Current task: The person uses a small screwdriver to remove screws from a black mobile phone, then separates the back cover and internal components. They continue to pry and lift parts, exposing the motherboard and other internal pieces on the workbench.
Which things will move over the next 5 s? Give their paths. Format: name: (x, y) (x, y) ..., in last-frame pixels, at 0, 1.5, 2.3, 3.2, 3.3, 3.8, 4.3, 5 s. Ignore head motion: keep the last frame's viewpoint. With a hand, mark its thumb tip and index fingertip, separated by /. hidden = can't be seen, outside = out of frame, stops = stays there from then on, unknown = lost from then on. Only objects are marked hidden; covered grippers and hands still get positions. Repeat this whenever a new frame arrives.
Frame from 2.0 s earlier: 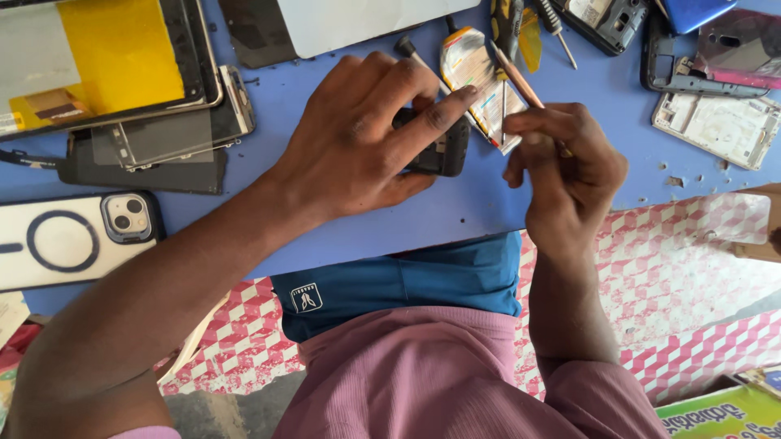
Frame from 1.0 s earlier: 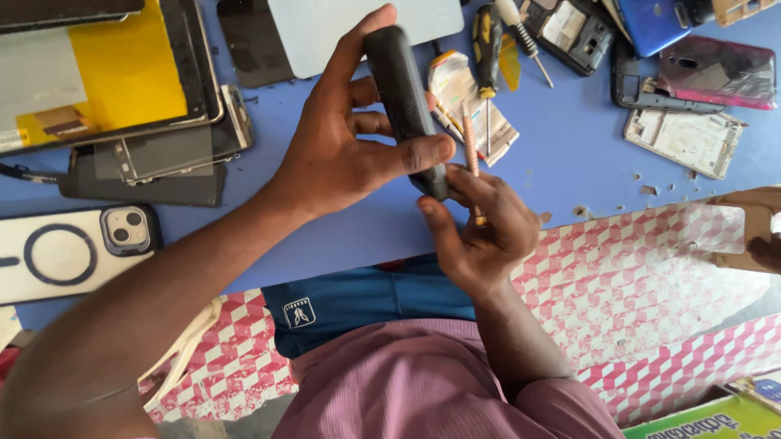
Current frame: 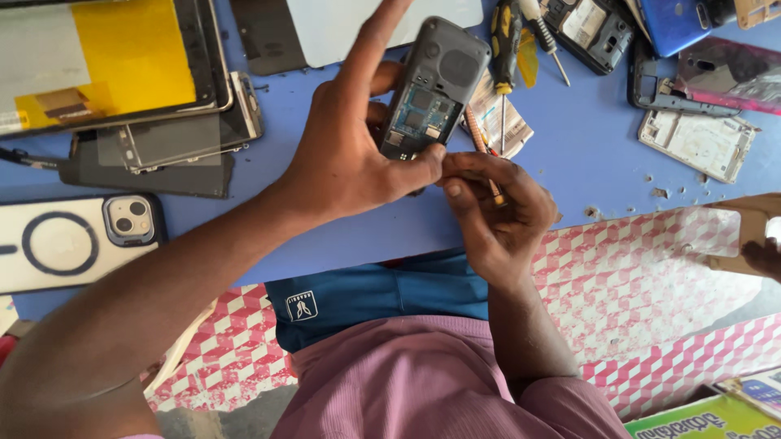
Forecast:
black keypad mobile phone: (432, 98) (432, 88) (421, 88) (418, 111) (424, 116) (406, 108) (406, 99) (405, 96)
copper precision screwdriver: (482, 149) (502, 184) (480, 194) (477, 100) (483, 89) (492, 160) (480, 166) (472, 155)
left hand: (437, 149)/outside (433, 157)/(406, 8) (430, 167)/(409, 17) (426, 164)/(390, 22) (427, 172)/(402, 34) (411, 170)/(404, 31) (410, 156)/(409, 28) (411, 141)/(410, 34)
right hand: (456, 179)/(461, 158) (547, 220)/(504, 182) (496, 221)/(474, 195) (467, 125)/(479, 90) (478, 113)/(489, 82) (497, 166)/(496, 114) (492, 180)/(494, 133) (483, 173)/(486, 127)

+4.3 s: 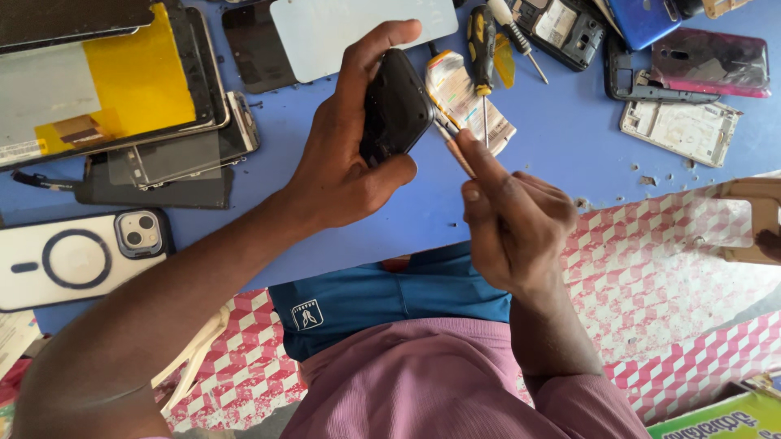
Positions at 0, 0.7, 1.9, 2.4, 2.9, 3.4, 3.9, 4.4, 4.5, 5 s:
black keypad mobile phone: (394, 107) (394, 104) (396, 113) (395, 111) (413, 134) (407, 114) (394, 129) (396, 104) (399, 110) (398, 127)
copper precision screwdriver: (470, 166) (461, 156) (482, 150) (469, 140) (495, 156) (469, 150) (490, 175) (456, 135) (483, 149) (452, 167)
left hand: (403, 161)/(392, 41) (404, 147)/(393, 46) (408, 141)/(401, 74) (405, 142)/(400, 73) (399, 153)/(436, 113) (384, 136)/(416, 82) (399, 137)/(412, 96) (377, 122)/(405, 74) (382, 126)/(408, 80) (422, 144)/(409, 85)
right hand: (483, 179)/(479, 133) (473, 173)/(472, 128) (494, 149)/(474, 104) (487, 156)/(473, 111) (491, 160)/(469, 145) (481, 165)/(468, 125) (481, 170)/(460, 144) (468, 157)/(466, 121) (470, 140)/(459, 115) (469, 187)/(459, 146)

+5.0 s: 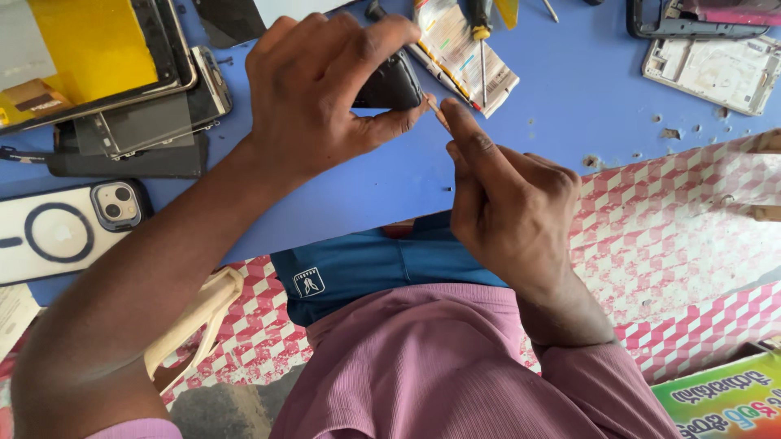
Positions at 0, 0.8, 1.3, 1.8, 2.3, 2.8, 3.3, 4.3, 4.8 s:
black keypad mobile phone: (388, 83) (348, 49) (377, 57) (366, 56) (351, 52) (351, 57) (349, 58) (352, 68) (357, 90)
copper precision screwdriver: (449, 127) (459, 119) (454, 90) (431, 69) (457, 69) (410, 70) (445, 80) (436, 102) (427, 99)
black phone front cover with keypad holes: hidden (351, 117) (375, 135) hidden hidden hidden hidden hidden (375, 98)
left hand: (416, 101)/(397, 32) (405, 66)/(376, 4) (416, 104)/outside (388, 85)/(360, 19) (379, 74)/(348, 21) (388, 75)/(358, 34) (382, 80)/(352, 7) (390, 102)/(359, 23) (375, 127)/(372, 26)
right hand: (469, 149)/(456, 102) (460, 121)/(454, 87) (466, 108)/(460, 63) (441, 84)/(431, 59) (457, 71)/(441, 57) (425, 109)/(420, 65) (435, 74)/(418, 70) (434, 96)/(408, 88) (434, 101)/(407, 88)

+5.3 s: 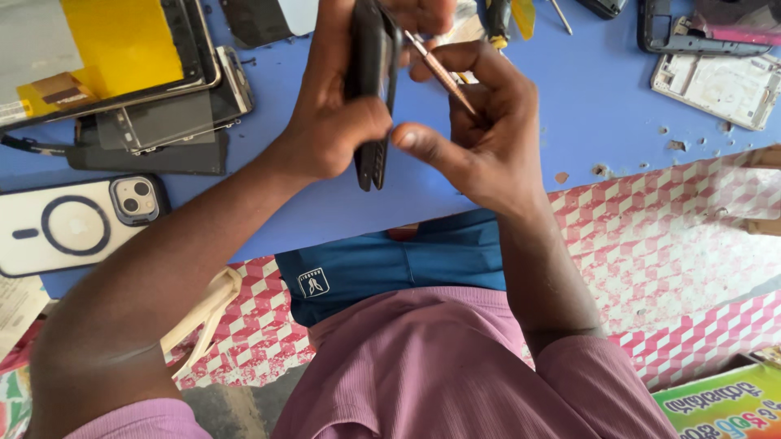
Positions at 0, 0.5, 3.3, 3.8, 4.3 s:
black keypad mobile phone: (366, 85) (362, 83) (391, 48) (354, 65) (322, 79)
copper precision screwdriver: (444, 78) (419, 83) hidden hidden hidden
black phone front cover with keypad holes: (386, 95) (381, 92) (406, 86) (411, 84) (362, 73)
left hand: (382, 116)/outside (354, 110)/outside (396, 48)/(391, 56) (395, 41)/(391, 63) outside/(389, 19)
right hand: (404, 134)/(429, 74) (380, 144)/(403, 100) unknown

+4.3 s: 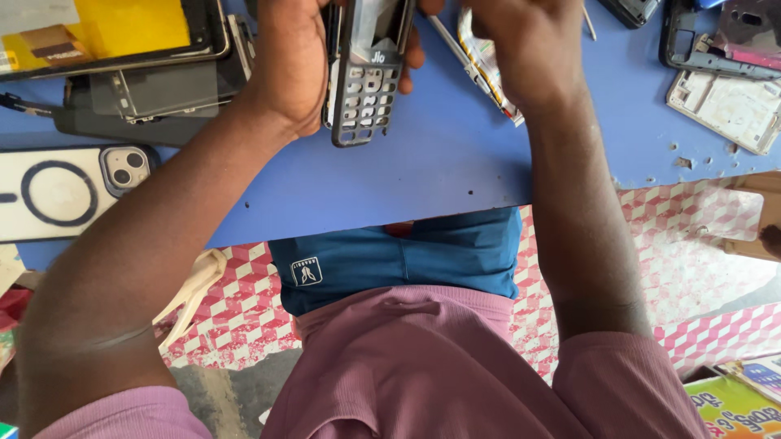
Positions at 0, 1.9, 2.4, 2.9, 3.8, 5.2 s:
black keypad mobile phone: (332, 61) (427, 35) (420, 46) (415, 55) (426, 144) (435, 161)
copper precision screwdriver: hidden hidden hidden (504, 2) (599, 123) (533, 124)
black phone front cover with keypad holes: (373, 59) (480, 77) (493, 81) hidden hidden hidden
left hand: outside/(407, 5) (448, 93)/outside unknown

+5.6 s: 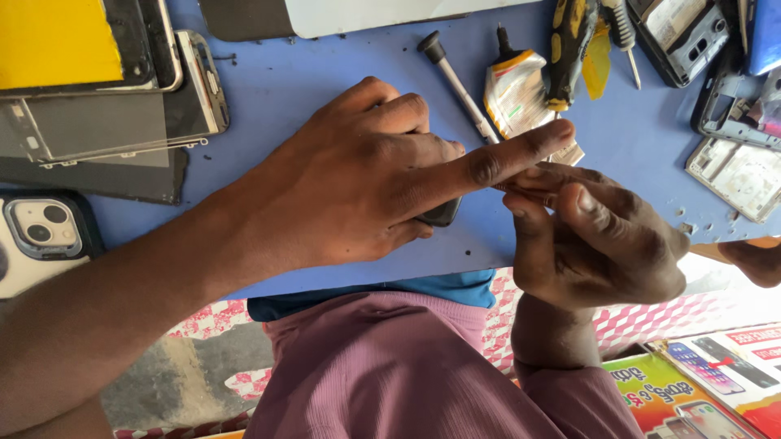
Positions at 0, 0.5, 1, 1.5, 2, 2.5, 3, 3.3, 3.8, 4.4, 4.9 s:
black keypad mobile phone: (434, 207) (434, 212) (436, 213) (437, 213) (435, 213) (431, 207) (434, 209) (433, 208) (409, 172) (406, 106) (352, 41)
copper precision screwdriver: (535, 193) (524, 199) (536, 183) (545, 177) (543, 177) (543, 182) (550, 180) (543, 185) (650, 115) (597, 104) (595, 109)
left hand: (437, 217)/(552, 129) (440, 210)/(549, 138) (441, 215)/(544, 143) (444, 216)/(544, 144) (442, 235)/(545, 145) (443, 224)/(544, 156) (444, 214)/(555, 155) (437, 210)/(549, 154) (420, 211)/(520, 94) (419, 145)/(463, 68) outside
right hand: (518, 187)/(570, 176) (518, 193)/(567, 193) (494, 203)/(576, 188) (515, 184)/(583, 188) (518, 174)/(590, 180) (518, 178)/(572, 185) (514, 179)/(591, 171) (490, 205)/(578, 183) (633, 129)/(779, 100) (625, 110)/(691, 82) (613, 116)/(693, 96)

